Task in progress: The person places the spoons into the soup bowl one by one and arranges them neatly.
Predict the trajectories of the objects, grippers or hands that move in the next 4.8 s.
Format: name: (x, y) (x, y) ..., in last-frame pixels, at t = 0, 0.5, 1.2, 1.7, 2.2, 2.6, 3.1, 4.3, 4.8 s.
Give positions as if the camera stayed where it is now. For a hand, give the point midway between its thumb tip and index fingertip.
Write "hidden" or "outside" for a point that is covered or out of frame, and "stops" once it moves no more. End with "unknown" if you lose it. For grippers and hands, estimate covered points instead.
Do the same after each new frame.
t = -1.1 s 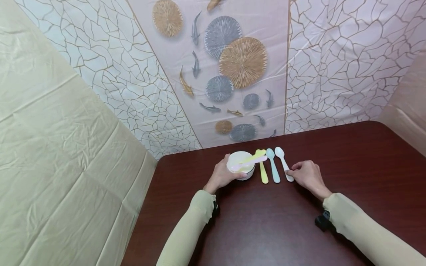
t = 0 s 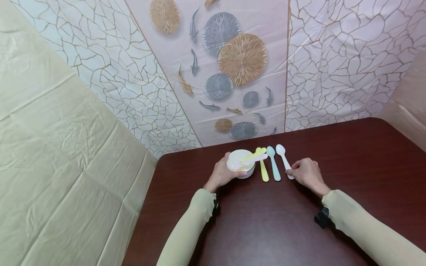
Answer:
white plastic spoon: (285, 161) (286, 161) (288, 161) (291, 160) (293, 159) (294, 159) (296, 160) (292, 165) (287, 166)
right hand: (292, 172) (292, 172) (294, 173) (297, 172) (300, 170) (302, 167) (304, 165) (304, 165) (301, 165)

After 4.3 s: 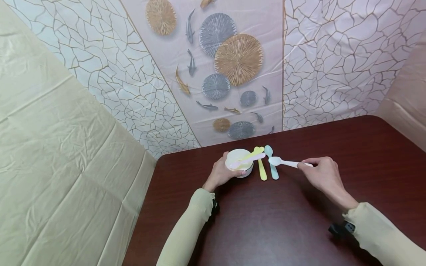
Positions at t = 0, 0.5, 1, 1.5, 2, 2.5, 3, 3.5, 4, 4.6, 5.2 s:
white plastic spoon: (289, 163) (284, 164) (278, 165) (269, 164) (260, 162) (257, 161) (253, 162) (249, 162) stops
right hand: (302, 163) (298, 163) (293, 164) (285, 163) (276, 162) (272, 161) (266, 160) (263, 162) (261, 163) stops

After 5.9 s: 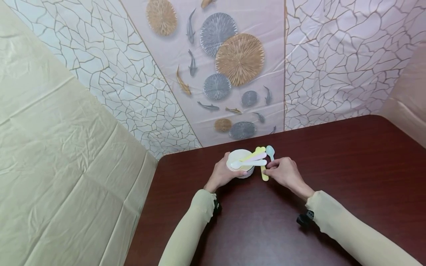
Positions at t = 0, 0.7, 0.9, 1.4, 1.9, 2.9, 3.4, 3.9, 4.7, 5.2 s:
right hand: (268, 169) (272, 170) (273, 170) (274, 171) (276, 171) (279, 173) (279, 173) (279, 174) stops

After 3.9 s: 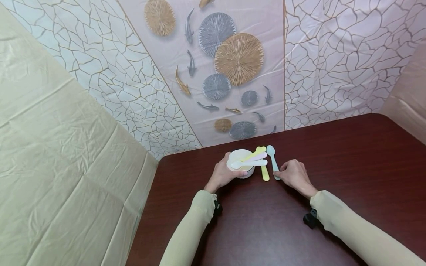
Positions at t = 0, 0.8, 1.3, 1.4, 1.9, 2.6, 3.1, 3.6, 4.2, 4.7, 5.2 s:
light blue plastic spoon: (274, 163) (274, 162) (274, 162) (273, 162) (274, 161) (277, 160) (278, 159) (281, 159) (283, 159) (286, 159) (289, 158)
right hand: (280, 174) (281, 174) (282, 175) (282, 175) (282, 173) (284, 170) (286, 168) (289, 168) (293, 166) (297, 163) (302, 161)

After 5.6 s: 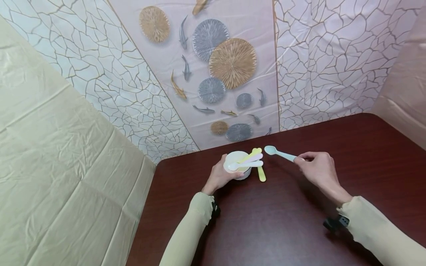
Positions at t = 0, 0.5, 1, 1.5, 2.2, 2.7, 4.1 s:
light blue plastic spoon: (284, 155) (282, 153) (274, 156) (266, 160) (256, 165) (251, 167) (245, 168)
right hand: (299, 159) (298, 157) (291, 159) (281, 163) (271, 168) (265, 170) (260, 169)

